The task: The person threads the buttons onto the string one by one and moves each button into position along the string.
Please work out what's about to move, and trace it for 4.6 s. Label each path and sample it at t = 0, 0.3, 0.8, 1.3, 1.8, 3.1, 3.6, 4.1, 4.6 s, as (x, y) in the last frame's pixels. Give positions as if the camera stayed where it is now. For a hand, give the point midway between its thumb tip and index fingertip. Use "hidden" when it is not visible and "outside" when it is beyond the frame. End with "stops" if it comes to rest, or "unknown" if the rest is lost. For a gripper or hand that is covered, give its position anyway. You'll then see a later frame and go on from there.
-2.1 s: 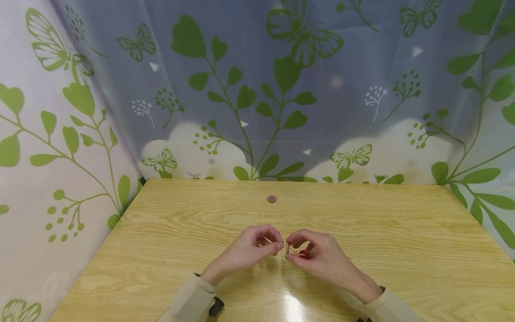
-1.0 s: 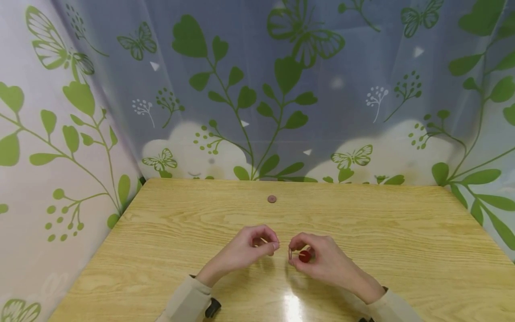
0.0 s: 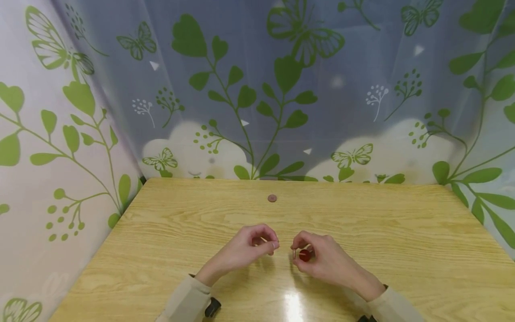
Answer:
right hand: (293, 252) (294, 253) (297, 252) (298, 252) (294, 254) (291, 245) (288, 245) (286, 243) (289, 241)

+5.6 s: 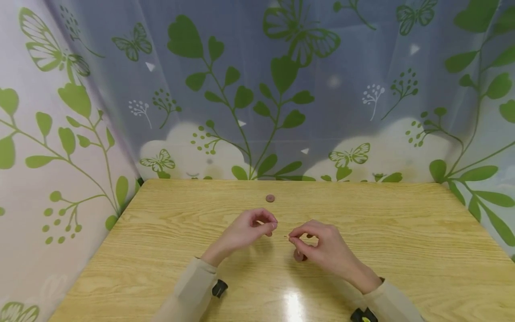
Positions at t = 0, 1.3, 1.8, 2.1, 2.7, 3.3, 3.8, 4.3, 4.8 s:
pinkish-brown button: (270, 198) (270, 198) (269, 199) hidden hidden hidden (263, 203) (262, 206) (262, 211)
left hand: (275, 222) (271, 201) (271, 200) (269, 199) (268, 201) (267, 201) (264, 202) (263, 205) (265, 211)

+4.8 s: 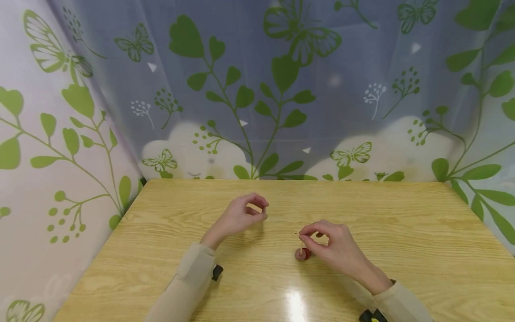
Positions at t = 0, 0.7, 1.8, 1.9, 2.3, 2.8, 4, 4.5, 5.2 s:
pinkish-brown button: (264, 210) (270, 223) (282, 236) (283, 237) (286, 239) (287, 239) (291, 240) (291, 241) (287, 241)
left hand: (267, 210) (273, 221) (284, 234) (284, 234) (287, 236) (288, 236) (288, 238) (286, 238) (283, 236)
right hand: (299, 234) (297, 234) (294, 239) (294, 239) (293, 240) (293, 241) (292, 241) (291, 241) (288, 240)

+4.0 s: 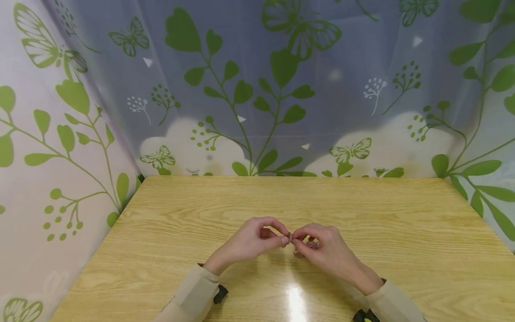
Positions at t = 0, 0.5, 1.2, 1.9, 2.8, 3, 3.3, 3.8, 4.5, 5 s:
pinkish-brown button: (290, 237) (289, 238) (285, 238) (285, 237) (288, 242) (288, 242) (287, 244) (289, 246) (289, 250) (290, 252)
left hand: (286, 235) (284, 235) (282, 233) (282, 231) (280, 232) (280, 232) (279, 232) (277, 231) stops

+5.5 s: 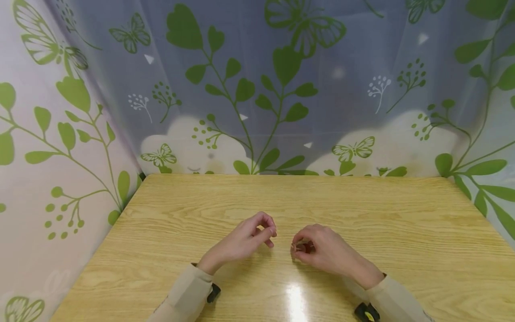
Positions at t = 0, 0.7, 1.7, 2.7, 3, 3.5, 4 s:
string with threaded buttons: (304, 247) (307, 246) (313, 247) (312, 238) (311, 237) (306, 230) (313, 225)
pinkish-brown button: (294, 250) (294, 247) (293, 248) (291, 236) (290, 235) (285, 228) (293, 223)
left hand: (274, 226) (274, 226) (269, 229) (259, 221) (256, 219) (255, 209) (254, 208)
right hand: (292, 246) (302, 243) (344, 246) (350, 232) (348, 228) (342, 221) (338, 221)

